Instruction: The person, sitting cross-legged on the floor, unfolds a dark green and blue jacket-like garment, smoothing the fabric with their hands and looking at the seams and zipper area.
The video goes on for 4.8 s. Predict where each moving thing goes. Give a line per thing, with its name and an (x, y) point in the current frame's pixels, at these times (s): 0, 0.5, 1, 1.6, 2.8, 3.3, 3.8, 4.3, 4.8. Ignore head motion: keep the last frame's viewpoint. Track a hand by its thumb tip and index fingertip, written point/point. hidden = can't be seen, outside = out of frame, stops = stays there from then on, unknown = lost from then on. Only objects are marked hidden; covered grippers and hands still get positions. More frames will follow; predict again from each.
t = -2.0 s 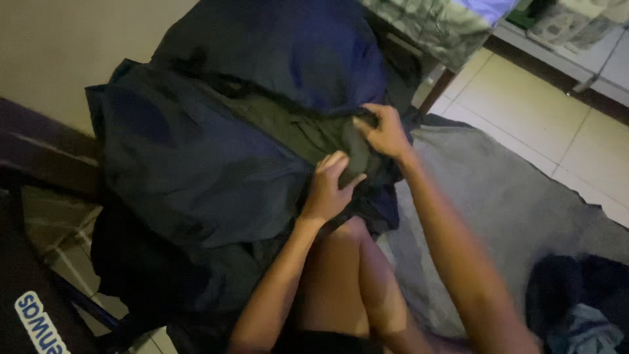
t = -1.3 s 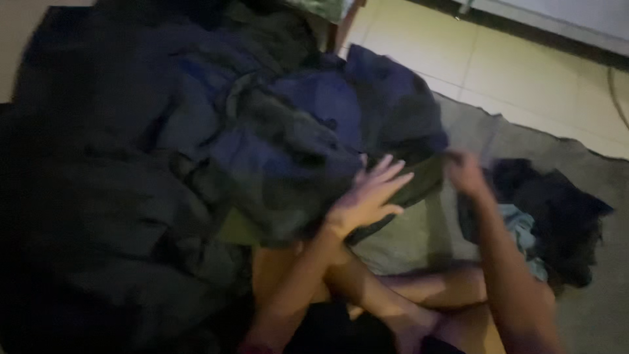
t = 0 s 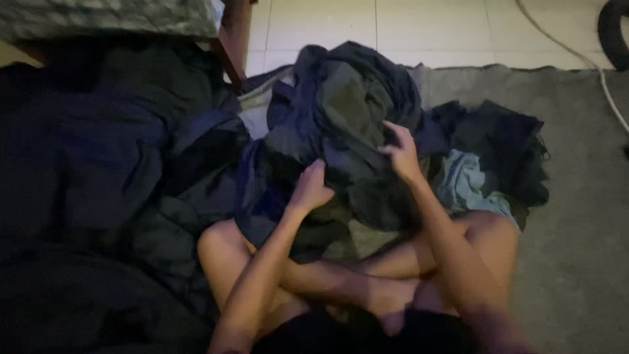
dark navy and green jacket: (334, 148) (351, 146) (339, 141) (342, 142) (344, 135) (358, 128) (349, 131) stops
left hand: (330, 192)/(331, 174) (315, 132)/(307, 123) (345, 198)/(352, 186) (315, 105)/(326, 102) (301, 137)/(314, 133) (348, 147)/(337, 135) (342, 148)/(329, 145) (335, 143)/(328, 146) (329, 136)/(330, 122)
right hand: (378, 150)/(383, 121) (334, 193)/(332, 166) (327, 130)/(352, 109) (328, 192)/(345, 121) (315, 158)/(325, 147) (339, 131)/(336, 134) (343, 132)/(343, 134) (334, 136)/(338, 137) (329, 139)/(330, 139)

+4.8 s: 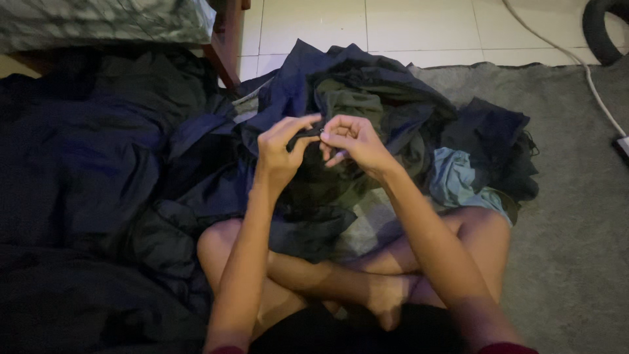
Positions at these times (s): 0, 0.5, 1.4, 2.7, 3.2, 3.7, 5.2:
left hand: (321, 139)/(321, 126) (301, 131)/(306, 149) (275, 141)/(287, 146) (304, 110)/(312, 110) (311, 129)/(313, 110) (322, 147)/(318, 122) (322, 151)/(320, 151)
right hand: (321, 143)/(323, 142) (317, 148)/(317, 153) (335, 143)/(333, 143) (393, 122)/(382, 104) (383, 140)/(369, 112) (324, 151)/(325, 138) (327, 148)/(325, 133)

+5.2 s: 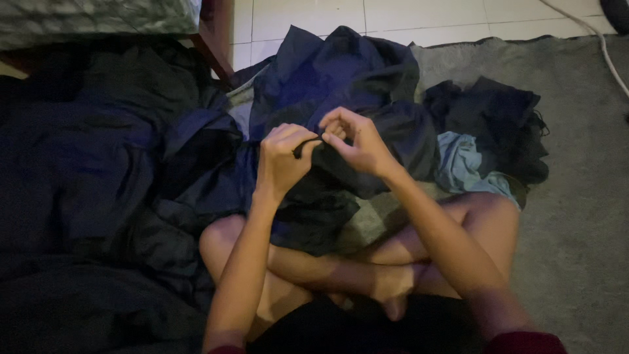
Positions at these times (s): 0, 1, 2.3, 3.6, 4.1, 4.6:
left hand: (320, 144)/(317, 144) (314, 147)/(310, 138) (310, 136)/(309, 133) (325, 133)/(323, 132) (294, 119)/(291, 104) (311, 64)/(334, 59)
right hand: (325, 140)/(322, 125) (346, 128)/(347, 124) (353, 128)/(358, 123) (333, 131)/(331, 121) (356, 116)/(356, 113) (342, 118)/(355, 103)

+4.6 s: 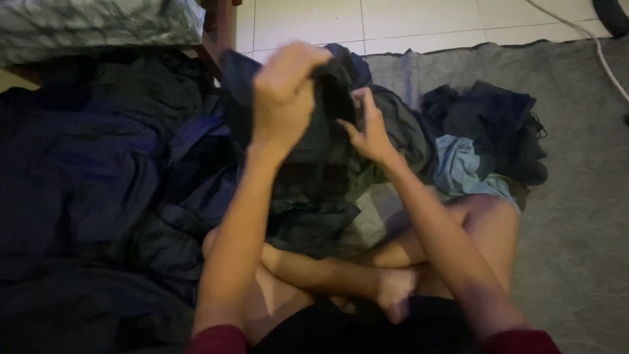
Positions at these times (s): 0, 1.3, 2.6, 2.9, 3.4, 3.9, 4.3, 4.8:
dark navy and green jacket: (319, 138) (331, 131) (332, 130) (324, 135) (320, 134) (327, 134) (322, 133) (331, 131)
left hand: (304, 72)/(326, 66) (314, 146)/(319, 142) (316, 160)/(320, 158) (289, 159)/(289, 156) (288, 141)/(291, 140) (327, 132)/(327, 131) (352, 145)/(351, 123) (325, 100)/(340, 95)
right hand: (337, 123)/(349, 108) (317, 147)/(319, 126) (322, 155)/(328, 161) (344, 143)/(346, 148) (353, 131)/(354, 135) (347, 128)/(349, 131) (362, 123)/(364, 127) (332, 135)/(356, 96)

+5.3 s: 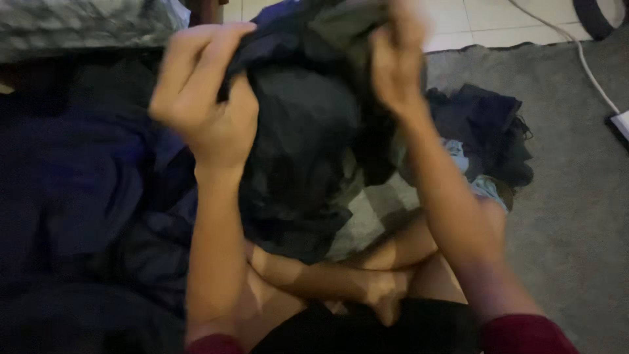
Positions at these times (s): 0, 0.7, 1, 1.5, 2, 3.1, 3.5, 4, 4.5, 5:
dark navy and green jacket: (310, 103) (317, 143) (319, 133) (304, 145) (312, 150) (312, 153) (312, 147) (304, 153) (306, 148) (304, 147)
left hand: (230, 82)/(254, 51) (288, 152)/(298, 135) (243, 119)/(260, 110) (256, 161)/(275, 134) (292, 175)/(302, 132) (301, 156)/(299, 144) (277, 128)/(279, 129) (337, 142)/(337, 139) (323, 134)/(323, 128) (292, 99)/(303, 100)
right hand: (379, 46)/(379, 20) (356, 157)/(342, 141) (427, 43)/(418, 36) (383, 152)/(384, 140) (306, 158)/(307, 151) (339, 141)/(341, 145) (350, 132)/(351, 135) (343, 137)/(344, 140) (346, 132)/(345, 136) (373, 144)/(371, 122)

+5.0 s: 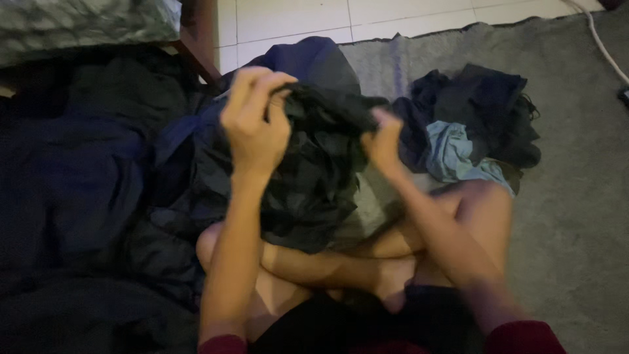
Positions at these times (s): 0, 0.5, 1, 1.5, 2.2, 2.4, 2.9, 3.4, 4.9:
left hand: (281, 88)/(292, 88) (241, 61)/(246, 60) (211, 91)/(224, 85) (232, 120)/(239, 123) (294, 150)/(290, 151) (275, 147)/(275, 150) (315, 145)/(311, 149) (305, 153)/(301, 141) (303, 140)/(308, 140)
right hand: (372, 131)/(368, 109) (346, 119)/(356, 108) (347, 136)/(354, 130) (395, 104)/(393, 93) (301, 152)/(303, 149) (316, 145)/(319, 145) (326, 146)/(327, 148) (337, 137)/(339, 139) (349, 142)/(344, 133)

